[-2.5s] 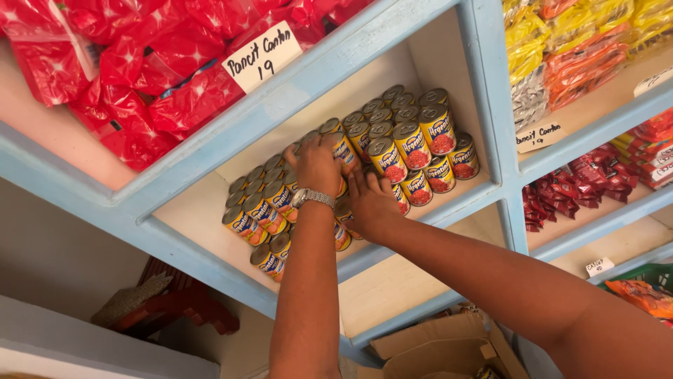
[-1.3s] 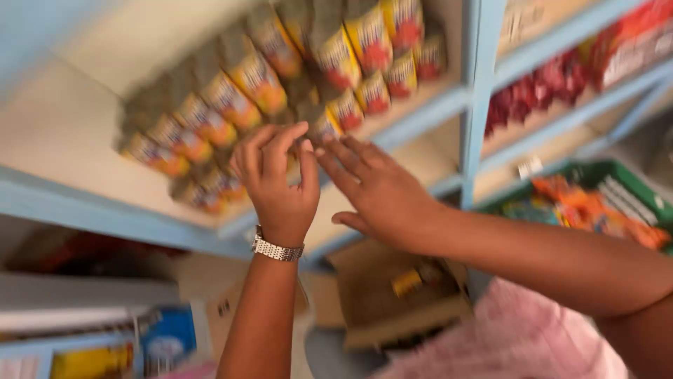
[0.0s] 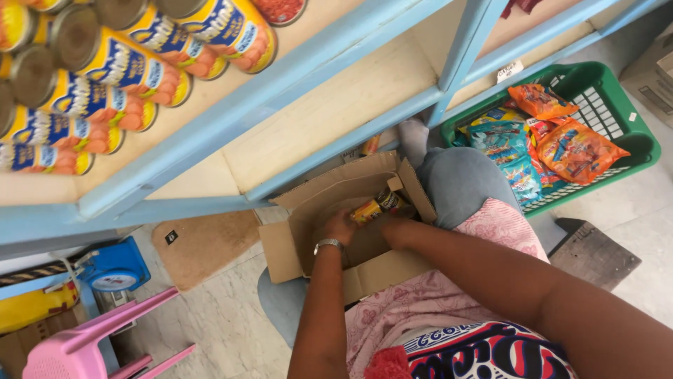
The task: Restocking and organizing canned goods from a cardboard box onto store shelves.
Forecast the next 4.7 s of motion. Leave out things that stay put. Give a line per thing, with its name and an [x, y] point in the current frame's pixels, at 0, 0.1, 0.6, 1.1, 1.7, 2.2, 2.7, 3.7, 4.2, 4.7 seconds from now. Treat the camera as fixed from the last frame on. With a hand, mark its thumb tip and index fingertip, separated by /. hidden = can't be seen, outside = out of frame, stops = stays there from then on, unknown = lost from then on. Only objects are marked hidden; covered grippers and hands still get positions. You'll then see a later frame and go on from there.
yellow meat loaf can: [366, 213] [362, 208] [364, 208] [345, 208] [343, 206] [341, 202] [349, 210] [373, 203] [279, 50] outside
left hand: [358, 224]/[352, 214] [357, 217]/[349, 203] [366, 218]/[361, 193] [354, 212]/[334, 207] [333, 205]/[326, 207] [334, 213]/[326, 214] [342, 226]/[334, 225] [373, 224]/[356, 221] [274, 67]/[228, 46] outside
right hand: [379, 221]/[374, 213] [378, 222]/[373, 215] [376, 238]/[375, 229] [379, 230]/[379, 228] [358, 203]/[364, 203] [345, 197]/[359, 196] [362, 197]/[366, 200] [397, 205]/[387, 183] [340, 119]/[323, 26] [295, 72]/outside

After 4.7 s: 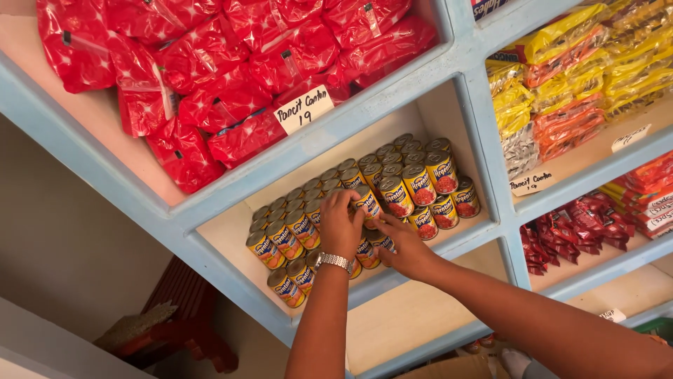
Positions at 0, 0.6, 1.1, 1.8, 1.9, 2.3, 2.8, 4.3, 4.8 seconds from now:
yellow meat loaf can: [366, 203] [367, 193] [365, 193] [358, 189] stops
left hand: [365, 210]/[356, 200] [361, 199]/[354, 188] [360, 192]/[355, 184] [403, 330]/[403, 316] [416, 357]/[415, 344] outside outside outside outside
right hand: [375, 250]/[373, 219] [367, 245]/[373, 212] [368, 245]/[373, 210] [426, 329]/[410, 296] [436, 351]/[419, 323] [457, 372]/[449, 361] outside/[449, 361] outside outside

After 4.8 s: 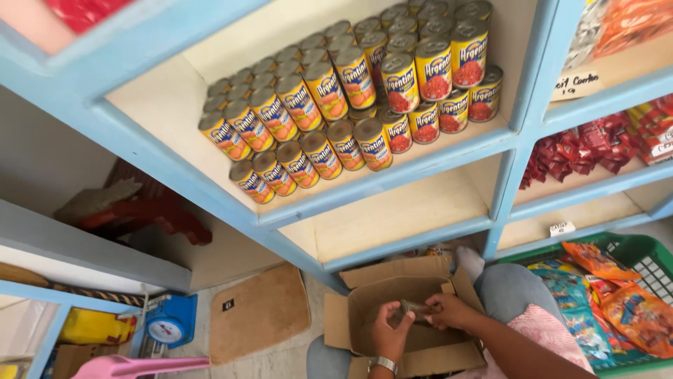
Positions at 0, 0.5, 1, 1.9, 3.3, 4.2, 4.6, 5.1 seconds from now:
unlabeled silver can: [417, 311] [414, 315] [406, 270] [362, 141] [357, 120] [357, 116] [358, 116] [341, 124]
left hand: [410, 313]/[397, 304] [405, 313]/[398, 305] [403, 281]/[386, 268] [375, 152]/[345, 121] [370, 140]/[335, 111] [372, 135]/[335, 105] [372, 135]/[335, 104] [367, 176]/[346, 156]
right hand: [428, 318]/[426, 304] [428, 326]/[421, 312] [421, 292]/[417, 272] [388, 168]/[381, 136] [377, 182]/[377, 140] [378, 176]/[381, 137] [379, 176]/[383, 137] [371, 157]/[377, 119]

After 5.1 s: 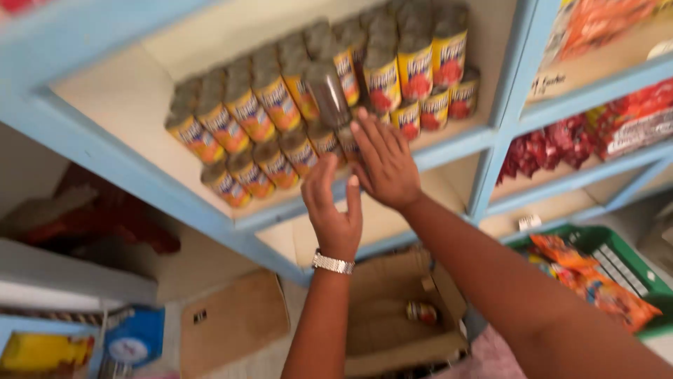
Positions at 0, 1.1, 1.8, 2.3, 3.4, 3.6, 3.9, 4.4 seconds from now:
yellow and red corned beef can: [423, 312] [423, 312] [423, 312] [419, 318] [418, 318] [413, 311] [400, 319] [394, 313]
left hand: [353, 178]/[332, 158] [398, 321]/[392, 311] [409, 335]/[399, 309] [413, 346]/[407, 331] [419, 364]/[422, 328] [422, 365]/[423, 328] [408, 350]/[406, 328] [393, 331]/[383, 311]
right hand: [354, 160]/[361, 121] [415, 351]/[425, 352] [416, 362]/[420, 355] [416, 362]/[422, 354] [413, 364]/[423, 360] [414, 364]/[425, 359] [411, 360]/[419, 354] [405, 342]/[402, 324]

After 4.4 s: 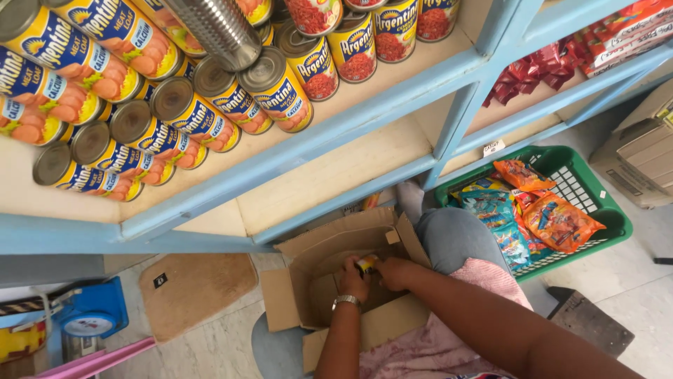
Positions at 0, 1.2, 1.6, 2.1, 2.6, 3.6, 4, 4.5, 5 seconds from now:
yellow and red corned beef can: [367, 264] [362, 255] [360, 262] [359, 265] [363, 228] [368, 150] [347, 60] outside [390, 38]
left hand: [368, 276]/[356, 258] [350, 259]/[347, 256] [352, 264]/[344, 263] [367, 252]/[339, 239] [373, 247]/[339, 222] [386, 186]/[332, 132] [369, 92]/[311, 36] outside [411, 58]/outside
right hand: [381, 286]/[377, 267] [374, 252]/[369, 247] [371, 267]/[369, 256] [376, 275]/[376, 269] [378, 248]/[376, 232] [390, 194]/[392, 144] [396, 119]/[386, 55] [393, 11]/outside [442, 72]/[421, 24]

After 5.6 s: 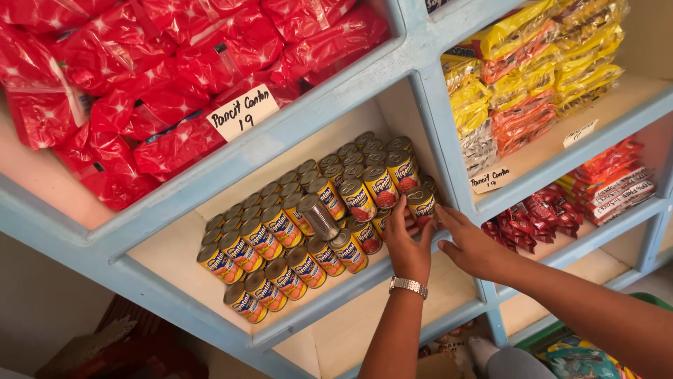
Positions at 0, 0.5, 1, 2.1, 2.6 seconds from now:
yellow and red corned beef can: [423, 207] [427, 201] [427, 199] [423, 182] [423, 182]
left hand: [433, 222]/[403, 196] [437, 217]/[408, 189] [438, 211]/[408, 187] [429, 229]/[402, 194] outside/[408, 369]
right hand: [441, 245]/[438, 203] [437, 246]/[442, 199] [438, 251]/[439, 205] [437, 244]/[440, 195] [447, 374]/[438, 326]

